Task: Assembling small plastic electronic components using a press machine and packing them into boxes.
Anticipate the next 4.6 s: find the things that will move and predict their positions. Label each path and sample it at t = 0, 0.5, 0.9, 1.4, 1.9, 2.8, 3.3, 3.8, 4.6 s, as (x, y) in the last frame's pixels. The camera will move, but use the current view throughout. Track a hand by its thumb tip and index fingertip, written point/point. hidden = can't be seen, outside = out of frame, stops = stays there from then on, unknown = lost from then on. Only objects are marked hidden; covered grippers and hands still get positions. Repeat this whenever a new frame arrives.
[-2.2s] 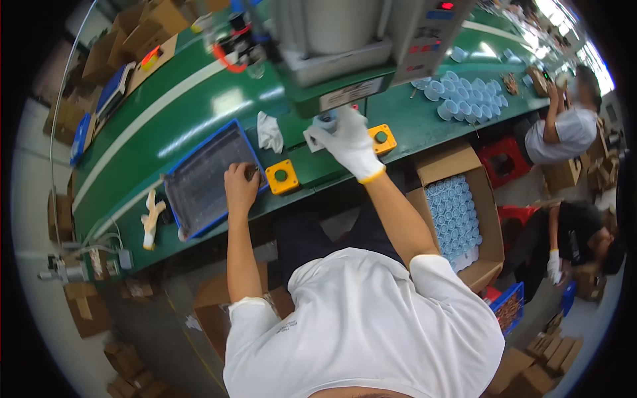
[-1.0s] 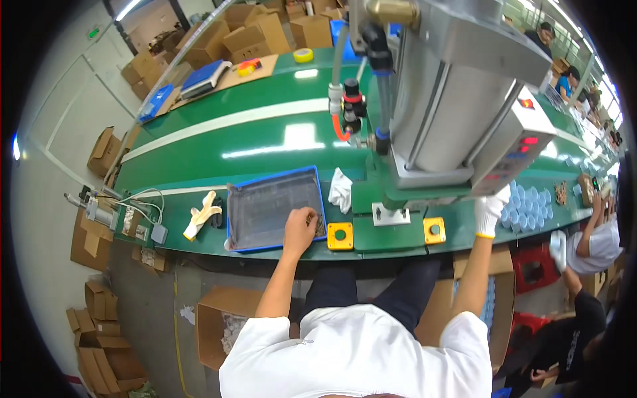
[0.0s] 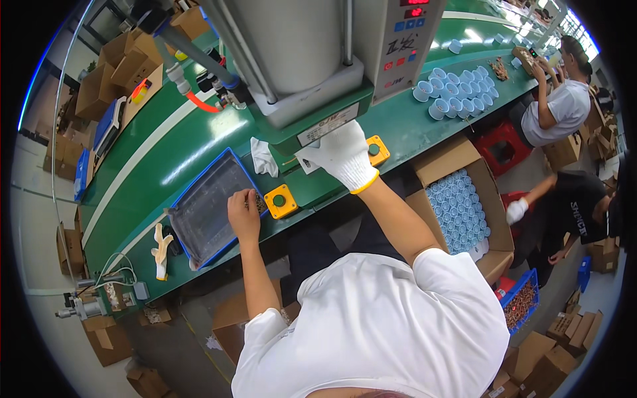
left hand: (253, 192)/(251, 193) (281, 204)/(280, 202) (280, 179)/(278, 188) (278, 186)/(275, 185) (295, 149)/(288, 138) (308, 138)/(302, 134) (276, 166)/(273, 160) (275, 201)/(270, 202) (250, 203)/(248, 200)
right hand: (304, 151)/(318, 134) (369, 159)/(369, 153) (380, 136)/(376, 128) (370, 143)/(368, 134) (375, 148)/(375, 141) (373, 147)/(373, 143) (370, 151)/(372, 145) (367, 156)/(369, 151) (372, 147)/(371, 141)

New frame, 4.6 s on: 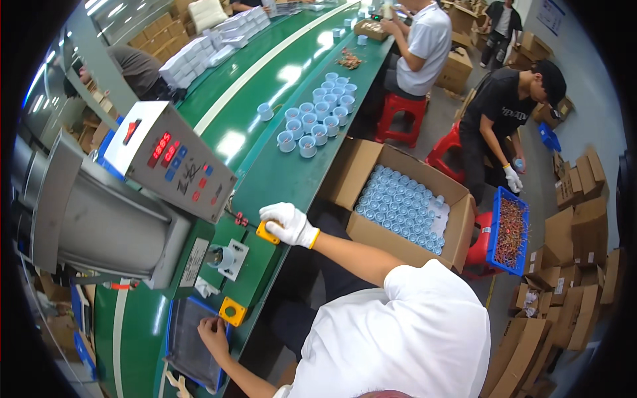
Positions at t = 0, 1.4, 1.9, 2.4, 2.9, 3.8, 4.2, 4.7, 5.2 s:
light blue plastic socket cup: (221, 258) (251, 183) hidden hidden hidden hidden (243, 132) stops
pair of light blue socket cups: hidden hidden hidden (306, 143) (252, 198) (244, 210) stops
pair of light blue socket cups: hidden hidden hidden hidden (303, 137) (282, 180) (260, 195) stops
pair of light blue socket cups: hidden hidden hidden hidden hidden hidden (303, 120) (297, 166) (275, 182)
right hand: (269, 225)/(266, 220) (228, 192)/(233, 181) (251, 142)/(247, 138) (295, 132)/(294, 127) (252, 184)/(246, 182) (284, 168)/(275, 168) (299, 132)/(302, 128) (303, 159)/(293, 158) (309, 113)/(298, 110)

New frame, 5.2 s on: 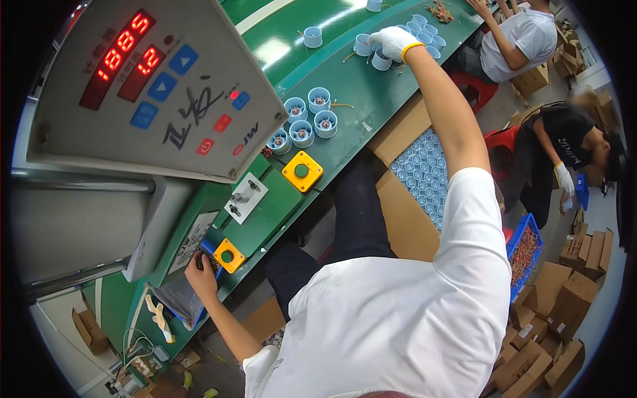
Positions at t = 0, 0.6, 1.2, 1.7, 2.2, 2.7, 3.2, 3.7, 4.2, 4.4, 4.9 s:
light blue plastic socket cup: hidden hidden hidden (360, 62) (336, 120) (285, 180) (253, 188) (237, 196) stops
pair of light blue socket cups: (373, 53) (355, 92) (321, 85) (291, 81) stops
left hand: (203, 256)/(200, 253) (204, 256)/(199, 253) (205, 254)/(201, 251) (204, 255)/(200, 253) (207, 256)/(203, 255) (216, 257)/(212, 253) (215, 259)/(210, 255) (217, 261)/(214, 258) (221, 210)/(211, 200) (226, 186)/(218, 175) (232, 180)/(228, 175)
right hand: (385, 46)/(373, 39) (363, 82)/(356, 79) (289, 79)/(281, 83) (364, 48)/(366, 43) (353, 114)/(339, 100) (282, 188)/(277, 158) (245, 206)/(245, 169) (230, 206)/(235, 185) (297, 178)/(295, 165) stops

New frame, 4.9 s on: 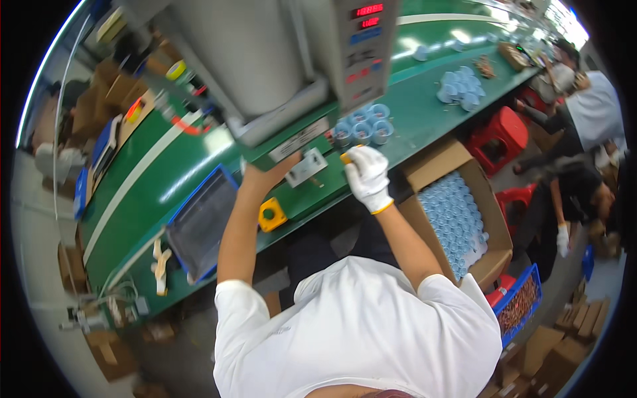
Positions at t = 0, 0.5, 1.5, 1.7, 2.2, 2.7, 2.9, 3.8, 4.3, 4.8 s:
light blue plastic socket cup: (303, 164) (303, 164) (303, 164) (303, 164) (303, 169) (320, 150) (381, 79) (402, 54) stops
pair of light blue socket cups: hidden hidden hidden hidden hidden (446, 83) (446, 83) (442, 90) (415, 95) (387, 116)
left hand: (294, 151)/(290, 148) (269, 172)/(265, 165) (249, 219)/(245, 217) (250, 219)/(247, 219) (244, 220)/(241, 219) (238, 222)/(235, 221) stops
right hand: (350, 164)/(350, 157) (356, 168)/(356, 160) (360, 163)/(360, 153) (361, 162)/(361, 152) (299, 177)/(310, 155) (315, 158)/(324, 150) (369, 83)/(374, 80) (442, 88)/(444, 83) (418, 101)/(418, 98) (390, 121)/(384, 114)

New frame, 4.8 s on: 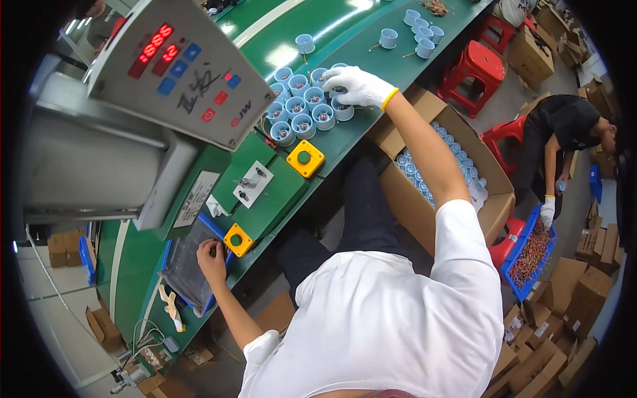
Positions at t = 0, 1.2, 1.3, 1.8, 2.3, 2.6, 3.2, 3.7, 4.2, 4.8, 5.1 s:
bunch of light blue socket cups: (426, 42) (425, 42) (419, 42) (435, 52) (389, 71) (360, 81) stops
light blue plastic socket cup: (411, 18) (411, 18) (411, 18) (411, 18) (411, 18) (411, 18) (415, 18) (399, 18) (394, 29) (364, 30) (339, 44)
light blue plastic socket cup: (388, 38) (388, 38) (388, 38) (388, 38) (388, 38) (388, 38) (388, 38) (388, 38) (388, 38) (358, 46) (331, 57)
left hand: (219, 244)/(216, 244) (216, 256)/(214, 255) (217, 260)/(215, 259) (224, 241)/(222, 243) (219, 244)/(216, 244) (218, 244)/(215, 244) (215, 250)/(213, 249) (217, 250)/(214, 250) (218, 254)/(214, 254) (219, 248)/(216, 249) (219, 246)/(216, 248)
right hand: (340, 97)/(331, 90) (427, 40)/(418, 25) (423, 37)/(419, 27) (427, 48)/(420, 43) (391, 73)/(383, 64) (357, 82)/(348, 72) (403, 19)/(412, 11) (389, 20)/(397, 12) (387, 16)/(393, 24) (356, 31)/(364, 28) (322, 39)/(336, 38)

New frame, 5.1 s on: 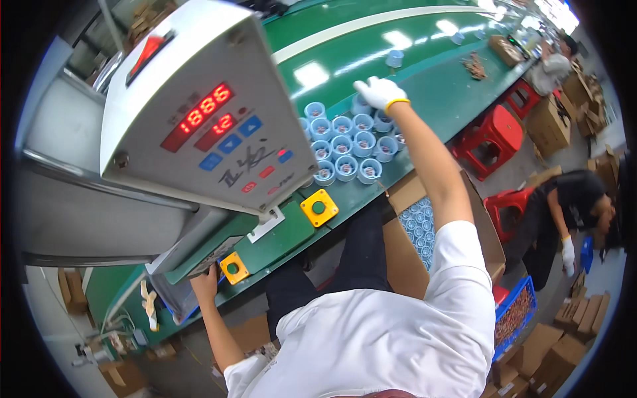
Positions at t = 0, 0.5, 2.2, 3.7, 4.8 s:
light blue plastic socket cup: (362, 102) (349, 107) hidden hidden hidden
light blue plastic socket cup: hidden hidden hidden (364, 169) (252, 214)
left hand: (210, 264)/(207, 265) (222, 270)/(220, 268) (263, 307)/(277, 300) (248, 298)/(246, 300) (219, 258)/(218, 253)
right hand: (358, 82)/(371, 82) (407, 187)/(409, 176) (305, 270)/(307, 265) (372, 178)/(379, 164) (251, 226)/(247, 201)

